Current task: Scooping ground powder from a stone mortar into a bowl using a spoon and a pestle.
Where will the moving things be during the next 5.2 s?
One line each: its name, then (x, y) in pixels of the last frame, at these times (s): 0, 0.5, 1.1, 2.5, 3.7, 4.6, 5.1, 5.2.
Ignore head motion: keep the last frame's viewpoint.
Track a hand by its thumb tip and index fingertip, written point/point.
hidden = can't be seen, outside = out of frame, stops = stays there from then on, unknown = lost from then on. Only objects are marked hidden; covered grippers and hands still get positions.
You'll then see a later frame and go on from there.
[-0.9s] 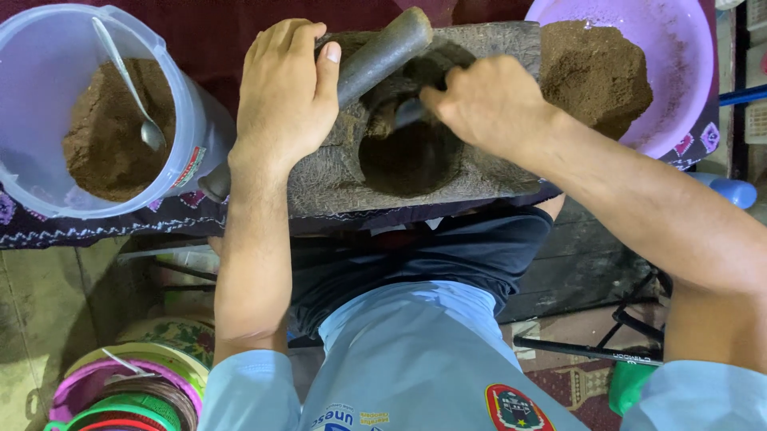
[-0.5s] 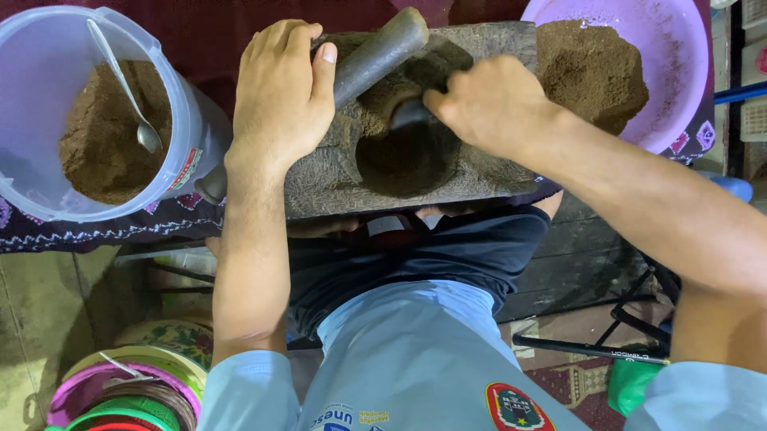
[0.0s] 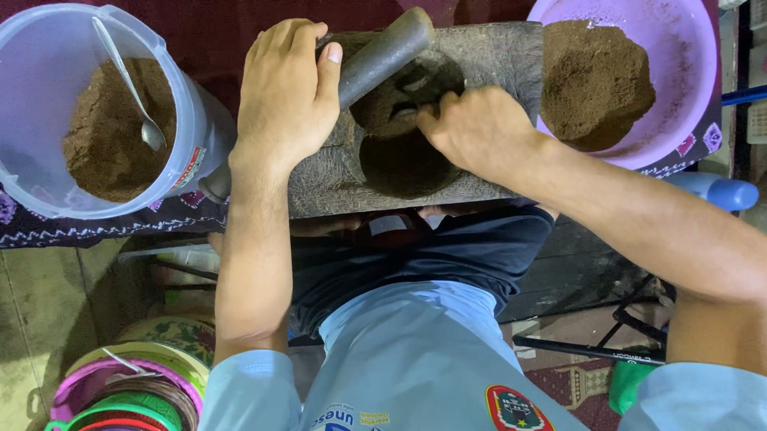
metal spoon: (419, 111) (434, 112) (417, 137) (410, 129) (412, 108) (415, 122) (419, 107) (412, 120)
right hand: (458, 123)/(445, 117) (483, 119)/(463, 116) (454, 138)/(433, 123) (442, 134)/(417, 153) (450, 107)/(424, 97) (452, 127)/(443, 124) (453, 121)/(441, 113) (452, 123)/(434, 123)

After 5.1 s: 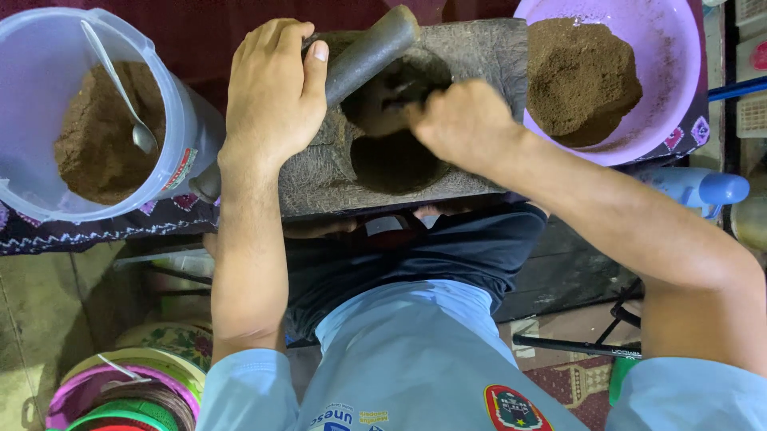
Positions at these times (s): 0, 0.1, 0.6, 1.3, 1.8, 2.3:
long dark gray pestle: (314, 96) (314, 94) (312, 96) (307, 108) (306, 110) (338, 163)
metal spoon: (410, 105) (403, 118) (410, 116) (416, 103) (447, 103) (513, 63)
left hand: (318, 45)/(311, 30) (318, 44)/(310, 30) (318, 45)/(310, 30) (234, 245)/(240, 246) (212, 146)/(236, 119) (273, 111)/(283, 147)
right hand: (444, 118)/(432, 111) (443, 120)/(425, 121) (456, 117)/(433, 111) (427, 103)/(435, 105) (471, 88)/(458, 88) outside/(578, 27)

